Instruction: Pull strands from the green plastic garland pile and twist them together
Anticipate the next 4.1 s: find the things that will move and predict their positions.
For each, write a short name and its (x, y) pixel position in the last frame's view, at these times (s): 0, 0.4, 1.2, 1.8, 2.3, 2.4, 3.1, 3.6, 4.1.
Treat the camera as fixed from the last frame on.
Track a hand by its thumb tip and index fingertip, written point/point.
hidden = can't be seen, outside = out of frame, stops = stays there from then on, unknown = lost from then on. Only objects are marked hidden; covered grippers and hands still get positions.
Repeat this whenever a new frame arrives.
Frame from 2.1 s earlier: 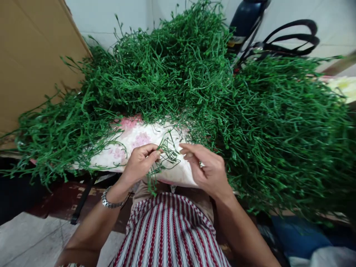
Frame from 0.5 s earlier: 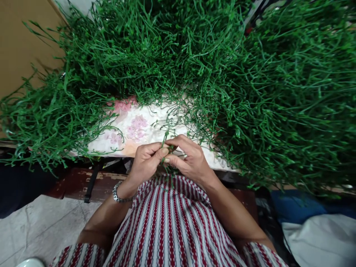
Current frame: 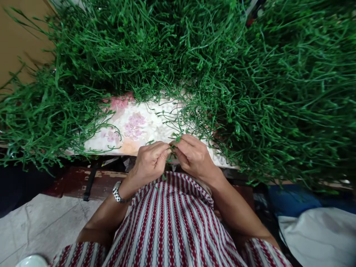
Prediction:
green plastic sprig bunch: (171, 151) (172, 162) (169, 159) (174, 156) (173, 160) (174, 162) (172, 164) (174, 165) (171, 160)
left hand: (168, 150)/(165, 160) (172, 175)/(156, 180) (168, 151)/(173, 156) (173, 153)/(171, 157) (174, 152)/(171, 156) (175, 153)/(173, 156) (173, 149)/(169, 153) (174, 151)/(170, 154) (172, 159)/(168, 165)
right hand: (176, 147)/(171, 149) (175, 176)/(182, 180) (195, 152)/(192, 159) (177, 157)/(177, 158) (176, 160)/(176, 158) (176, 161)/(178, 163) (176, 162)/(173, 168) (177, 162)/(176, 167) (175, 160)/(175, 164)

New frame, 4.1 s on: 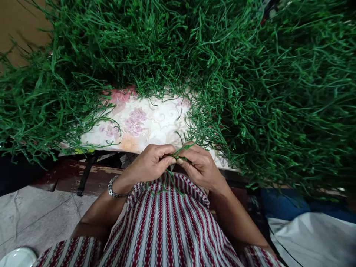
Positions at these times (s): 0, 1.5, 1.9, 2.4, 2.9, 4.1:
green plastic sprig bunch: (174, 159) (169, 141) (168, 146) (168, 146) (173, 149) (177, 159)
left hand: (175, 158)/(170, 165) (173, 140)/(170, 149) (172, 141)/(170, 147) (172, 141)/(168, 147) (178, 135)/(174, 144) (181, 142)/(171, 151)

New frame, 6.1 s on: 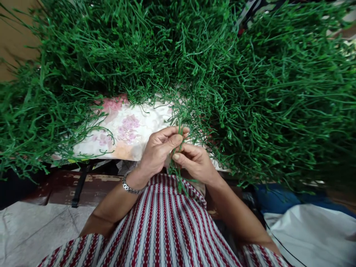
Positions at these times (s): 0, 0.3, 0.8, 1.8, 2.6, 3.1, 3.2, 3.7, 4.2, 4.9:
green plastic sprig bunch: (178, 150) (171, 146) (172, 150) (175, 172) (172, 149) (166, 149) (165, 151) (162, 155) (162, 145) (160, 147)
left hand: (180, 135)/(184, 133) (169, 147)/(169, 147) (168, 151)/(174, 151) (168, 174)/(162, 182) (175, 150)/(168, 155) (170, 149)/(163, 153) (168, 147)/(161, 150) (163, 140)/(158, 148) (166, 138)/(160, 144) (164, 138)/(162, 143)
right hand: (174, 156)/(176, 160) (176, 146)/(176, 144) (173, 151)/(173, 149) (179, 176)/(181, 181) (163, 159)/(170, 154) (168, 156)/(175, 164) (167, 156)/(173, 164) (168, 161)/(170, 169) (182, 145)/(179, 151) (166, 159)/(164, 165)

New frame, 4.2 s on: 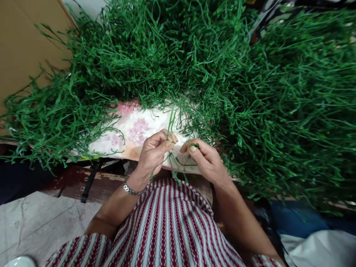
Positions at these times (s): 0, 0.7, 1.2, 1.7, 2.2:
green plastic sprig bunch: (171, 148) (169, 150) (154, 131) (123, 123) (134, 124)
left hand: (175, 141)/(169, 147) (173, 141)/(171, 146) (158, 139)/(152, 144) (129, 133)/(124, 138) (139, 136)/(134, 140)
right hand: (190, 149)/(187, 156) (174, 162)/(172, 168) (192, 168)/(189, 169) (198, 151)/(197, 149) (205, 137)/(200, 137)

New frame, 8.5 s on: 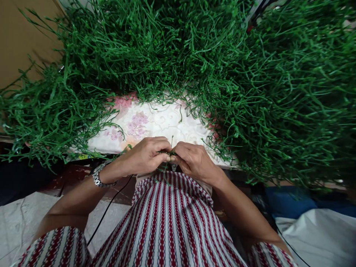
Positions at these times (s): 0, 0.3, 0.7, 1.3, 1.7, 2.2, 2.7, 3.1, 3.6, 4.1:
thin green plastic strand bunch: (170, 157) (170, 164) (172, 148) (153, 139) (166, 137) (172, 136) (174, 137) (172, 143) (173, 147) (171, 161)
left hand: (169, 154)/(169, 157) (165, 164)/(161, 172) (170, 145)/(167, 150) (156, 117)/(153, 123) (175, 113)/(169, 119) (175, 117)/(175, 113) (168, 138)/(171, 139) (168, 144)/(168, 149) (169, 148)/(170, 150) (159, 155)/(162, 163)
right hand: (173, 156)/(179, 160) (176, 168)/(180, 171) (174, 142)/(171, 145) (170, 153)/(172, 160) (225, 120)/(219, 122) (172, 137)/(174, 138) (175, 141)/(176, 139) (172, 149)/(168, 138) (172, 151)/(174, 147) (173, 159)/(178, 159)

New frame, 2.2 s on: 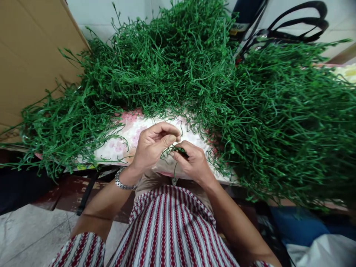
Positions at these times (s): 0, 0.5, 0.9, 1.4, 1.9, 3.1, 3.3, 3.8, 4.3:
thin green plastic strand bunch: (173, 151) (175, 152) (173, 157) (173, 161) (171, 175) (156, 177) (162, 167) (164, 164) (167, 175)
left hand: (176, 135)/(176, 131) (169, 153)/(172, 153) (169, 158)/(169, 163) (170, 162)/(171, 164) (161, 168)/(163, 177) (157, 160)/(157, 162) (161, 152)/(161, 155) (166, 154)/(162, 158) (163, 172)/(156, 177)
right hand: (172, 152)/(174, 153) (175, 155)/(176, 153) (173, 163)/(169, 152) (172, 165)/(175, 161) (173, 173)/(178, 172) (193, 168)/(193, 174) (179, 155)/(177, 157) (164, 161)/(168, 169) (164, 173)/(172, 176)

